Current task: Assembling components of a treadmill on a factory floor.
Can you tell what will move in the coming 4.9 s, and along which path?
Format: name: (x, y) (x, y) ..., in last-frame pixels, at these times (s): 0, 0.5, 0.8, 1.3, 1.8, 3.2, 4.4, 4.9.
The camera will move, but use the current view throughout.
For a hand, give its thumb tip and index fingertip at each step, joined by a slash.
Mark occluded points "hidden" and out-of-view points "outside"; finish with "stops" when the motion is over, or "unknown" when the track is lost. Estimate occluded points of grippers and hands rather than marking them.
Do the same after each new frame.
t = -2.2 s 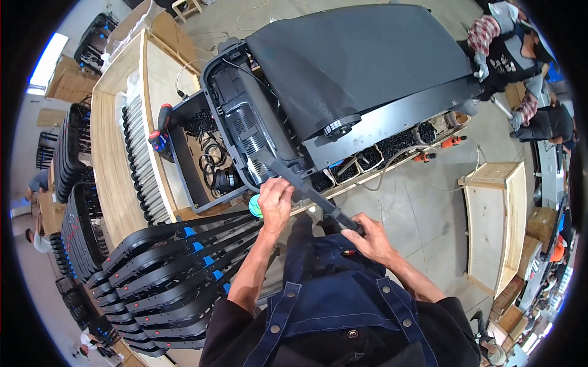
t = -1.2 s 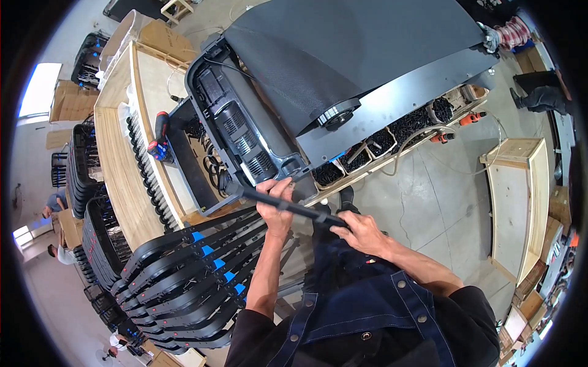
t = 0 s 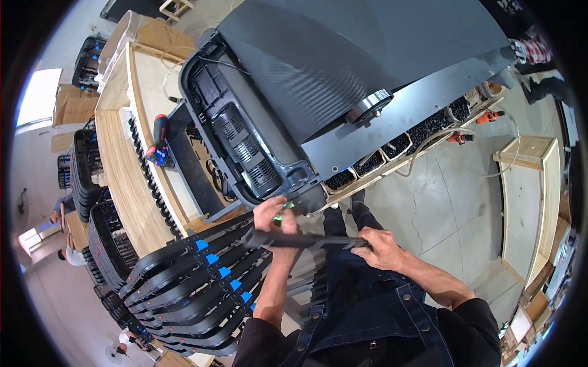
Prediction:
long black bar tool: (308, 241) (394, 178) (408, 195) (413, 242) (428, 226) (465, 131) hidden hidden
left hand: (289, 206)/(281, 203) (268, 202)/(253, 194) (261, 185)/(247, 173) (277, 204)/(277, 189) (344, 185)/(341, 179) (489, 164)/(483, 162) (495, 148)/(493, 150) outside
right hand: (353, 252)/(361, 240) (399, 235)/(406, 234) (406, 247)/(414, 254) (419, 273)/(420, 282) (438, 261)/(438, 259) (469, 116)/(458, 120) (527, 155)/(524, 159) (526, 83)/(524, 93)

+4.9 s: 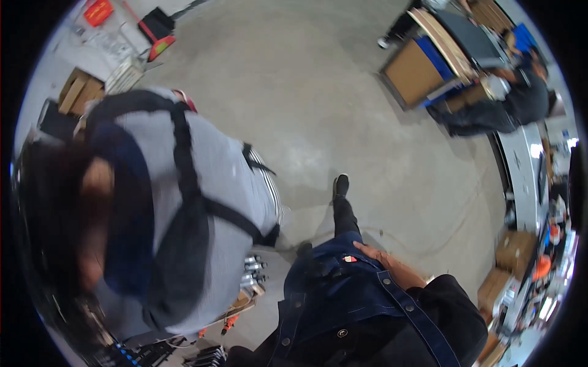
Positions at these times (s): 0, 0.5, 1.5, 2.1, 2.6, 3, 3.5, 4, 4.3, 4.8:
left hand: (142, 79)/(148, 82) (223, 221)/(219, 218) (190, 145)/(189, 143) (107, 201)/(112, 199) (87, 249)/(92, 249) (79, 279)/(84, 281) (84, 285)/(85, 282) (83, 281)/(84, 278) (83, 281)/(84, 278) (79, 292)/(80, 289)
right hand: (352, 241)/(356, 243) (312, 73)/(314, 76) (151, 68)/(154, 68) (104, 127)/(107, 126) (82, 214)/(84, 217) (79, 257)/(81, 258) (79, 310)/(85, 313) (123, 351)/(128, 356) (122, 350)/(126, 351) (124, 354)/(125, 351)

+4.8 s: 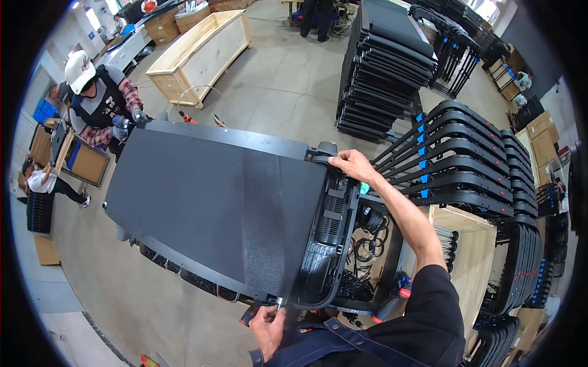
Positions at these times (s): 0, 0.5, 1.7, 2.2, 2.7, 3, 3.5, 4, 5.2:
steel roller with black pulley: (323, 159) (322, 162) (330, 163) (336, 167) (334, 172) (333, 169) (332, 168) (328, 165) (334, 167)
blue cordless drill with long bit: (397, 295) (397, 295) (397, 295) (397, 295) (397, 295) (397, 295) (397, 295) (397, 295) (346, 338)
black bolt: hidden hidden (343, 284) (349, 289) (312, 296) (303, 291) (289, 290) hidden hidden
left hand: (281, 311)/(276, 310) (289, 308)/(284, 308) (283, 295)/(272, 297) (285, 294)/(278, 291) (285, 290)/(293, 290) (278, 284)/(288, 286) (276, 285)/(287, 288) (278, 290)/(280, 286) (282, 292)/(282, 289)
right hand: (330, 159)/(339, 167) (336, 158)/(336, 163) (342, 287)/(343, 282) (355, 288)/(348, 285) (319, 304)/(319, 300) (312, 302)/(310, 299) (299, 303)/(298, 298) (353, 312)/(362, 306) (334, 345)/(343, 332)

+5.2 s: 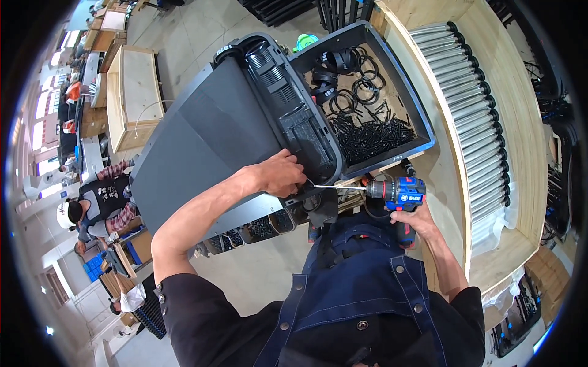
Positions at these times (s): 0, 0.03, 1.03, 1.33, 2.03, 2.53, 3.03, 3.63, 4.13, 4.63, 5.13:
blue cordless drill with long bit: (401, 198) (401, 198) (392, 203) (400, 197) (402, 187) (402, 174) (391, 162) (391, 156) (415, 149) (424, 98) (418, 105)
left hand: (293, 191)/(295, 187) (293, 191)/(295, 187) (294, 193)/(295, 188) (294, 193)/(295, 188) (294, 193)/(296, 187) (292, 193)/(295, 187) (291, 193)/(305, 175) (283, 191)/(274, 179) (282, 182)/(278, 176) (282, 183)/(276, 178) (209, 211)/(198, 206)
right hand: (392, 214)/(394, 192) (392, 213)/(395, 192) (385, 220)/(384, 200) (393, 214)/(394, 191) (394, 204)/(395, 185) (394, 195)/(395, 178) (389, 183)/(387, 167) (391, 177)/(386, 158) (416, 166)/(413, 142) (418, 103)/(423, 96) (414, 154)/(424, 139)

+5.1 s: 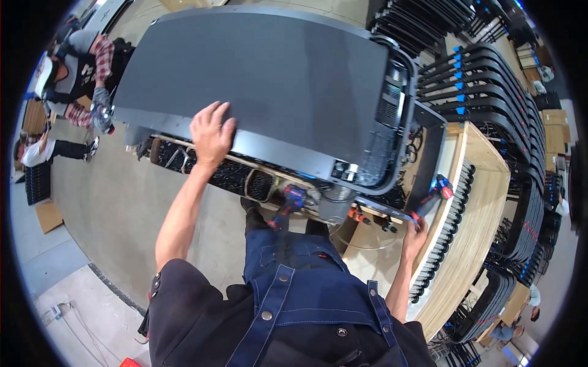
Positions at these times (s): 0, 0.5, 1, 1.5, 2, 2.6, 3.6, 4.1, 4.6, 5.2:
treadmill deck with black belt: (266, 92) (266, 92) (257, 75) (240, 90) (297, 24) (298, 109) (277, 94) stops
blue cordless drill with short bit: (289, 204) (289, 204) (289, 204) (289, 204) (289, 204) (289, 204) (289, 204) (289, 204) (289, 203) (311, 237)
black L-shaped bracket: hidden hidden hidden hidden hidden hidden hidden (264, 179) (331, 93) (331, 93)
left hand: (234, 119)/(227, 103) (229, 142)/(220, 112) (175, 131)/(180, 112) (86, 124)/(79, 109) unknown
right hand: (411, 221)/(421, 217) (260, 171)/(269, 162) (254, 142)/(252, 140) (207, 188)/(227, 143) (307, 94)/(298, 84) (289, 164)/(284, 150) (304, 170)/(306, 165) (253, 170)/(253, 176) (277, 211)/(297, 205) (315, 263)/(311, 238)

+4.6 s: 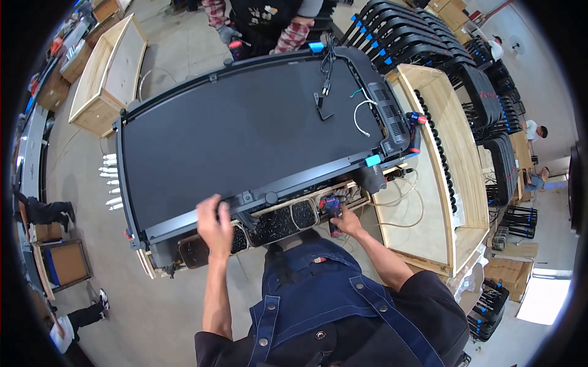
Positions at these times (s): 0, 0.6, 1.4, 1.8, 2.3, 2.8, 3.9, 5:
blue cordless drill with short bit: (332, 210) (373, 214) (379, 192) (378, 187) (388, 170) (402, 170) (402, 172) (385, 155)
black L-shaped bracket: (321, 109) (321, 109) (321, 109) (321, 109) (321, 109) (321, 125) (336, 163) (349, 158)
small black screw: hidden (293, 219) (332, 202) (334, 195) (350, 162) (369, 148) (368, 154) hidden
left hand: (225, 206)/(221, 198) (302, 224)/(299, 219) (318, 203)/(324, 202) (323, 192)/(332, 192) (331, 149)/(338, 155) (329, 136)/(324, 131) (337, 164)/(334, 164) (344, 157)/(343, 151)
right hand: (329, 222)/(336, 208) (392, 223)/(371, 216) (380, 209)/(374, 199) (379, 205)/(374, 193) (385, 190)/(383, 180) (398, 182)/(395, 173) (397, 186)/(393, 170) (396, 166)/(396, 160)

